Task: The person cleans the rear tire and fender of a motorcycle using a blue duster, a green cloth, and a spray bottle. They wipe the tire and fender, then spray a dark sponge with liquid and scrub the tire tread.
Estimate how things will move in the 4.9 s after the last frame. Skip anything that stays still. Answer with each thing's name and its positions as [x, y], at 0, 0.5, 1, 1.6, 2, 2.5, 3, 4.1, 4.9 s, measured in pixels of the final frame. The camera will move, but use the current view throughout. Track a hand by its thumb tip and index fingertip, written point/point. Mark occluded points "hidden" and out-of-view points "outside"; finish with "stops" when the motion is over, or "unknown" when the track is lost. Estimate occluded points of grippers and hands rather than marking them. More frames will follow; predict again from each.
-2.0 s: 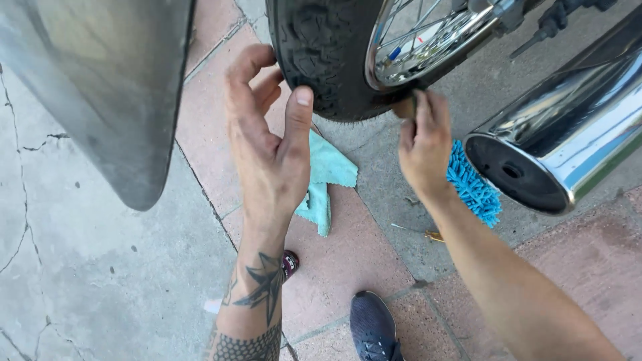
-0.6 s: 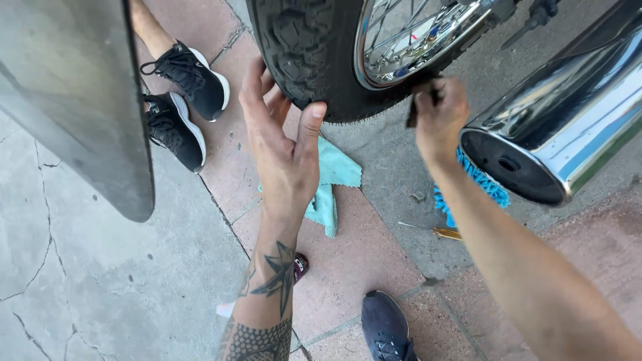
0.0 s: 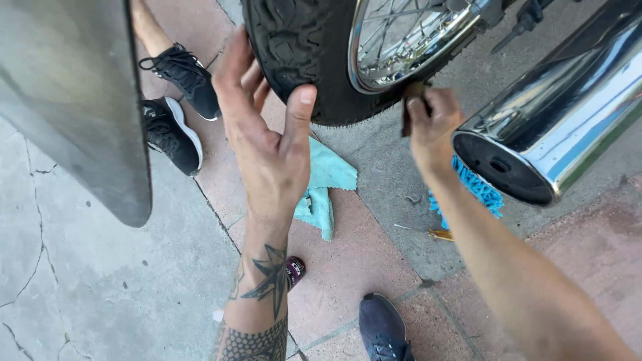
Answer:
dark scrubbing sponge: [412, 103] [421, 103] [376, 126] [398, 112] [346, 136] [368, 121] [426, 97] [399, 102] [414, 90]
spoked motorcycle wheel with black tire: [353, 54] [362, 48] [360, 34] [357, 44] [358, 40] [354, 45] [360, 42] [347, 63] [346, 62]
left hand: [305, 92]/[242, 35] [318, 102]/[247, 43] [310, 83]/[242, 26] [320, 102]/[238, 33] [315, 80]/[240, 6] [329, 112]/[263, 51] [304, 81]/[239, 17] [306, 109]/[253, 59] [296, 113]/[236, 67]
right hand: [418, 98]/[417, 99] [414, 94]/[414, 90] [374, 118]/[377, 110] [398, 104]/[401, 100] [350, 126]/[355, 114] [370, 113]/[370, 106] [427, 93]/[427, 90] [409, 96]/[404, 87] [427, 85]/[417, 77]

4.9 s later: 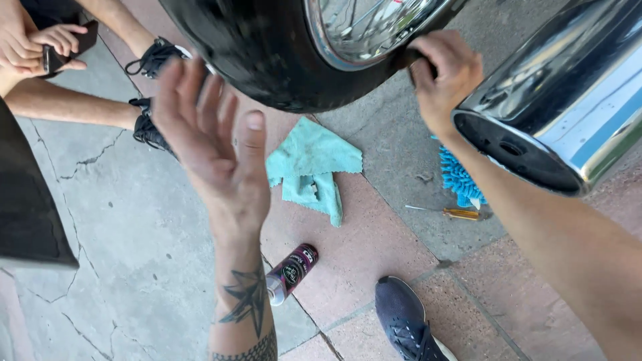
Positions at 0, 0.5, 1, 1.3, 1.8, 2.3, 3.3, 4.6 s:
dark scrubbing sponge: [412, 61] [365, 99] [416, 63] [345, 97] [413, 80] [397, 110] [437, 34] [433, 40]
spoked motorcycle wheel with black tire: [311, 45] [313, 49] [310, 54] [313, 37] [310, 56] [316, 41] [312, 39] [307, 63]
left hand: [258, 115]/[183, 69] [253, 70]/outside [255, 80]/[147, 14] [258, 80]/[150, 10] [272, 102]/[180, 40] [260, 122]/[190, 57] [255, 97]/[177, 29] [268, 87]/[175, 24]
right hand: [428, 53]/[415, 45] [364, 86]/[364, 75] [425, 50]/[419, 47] [340, 95]/[337, 81] [423, 70]/[418, 65] [398, 103]/[398, 96] [449, 41]/[441, 20] [444, 40]/[437, 39]

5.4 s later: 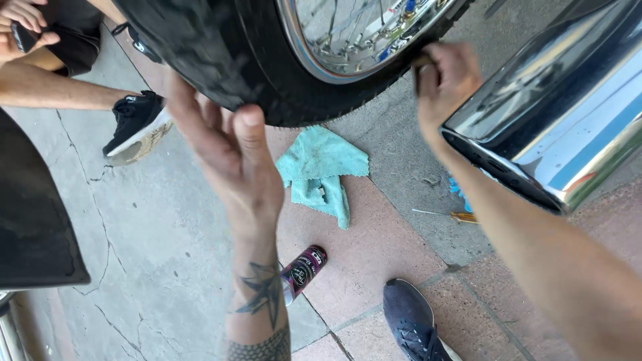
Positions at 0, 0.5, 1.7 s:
left hand: [245, 118]/[182, 54] [267, 146]/[210, 98] [247, 154]/[200, 117]

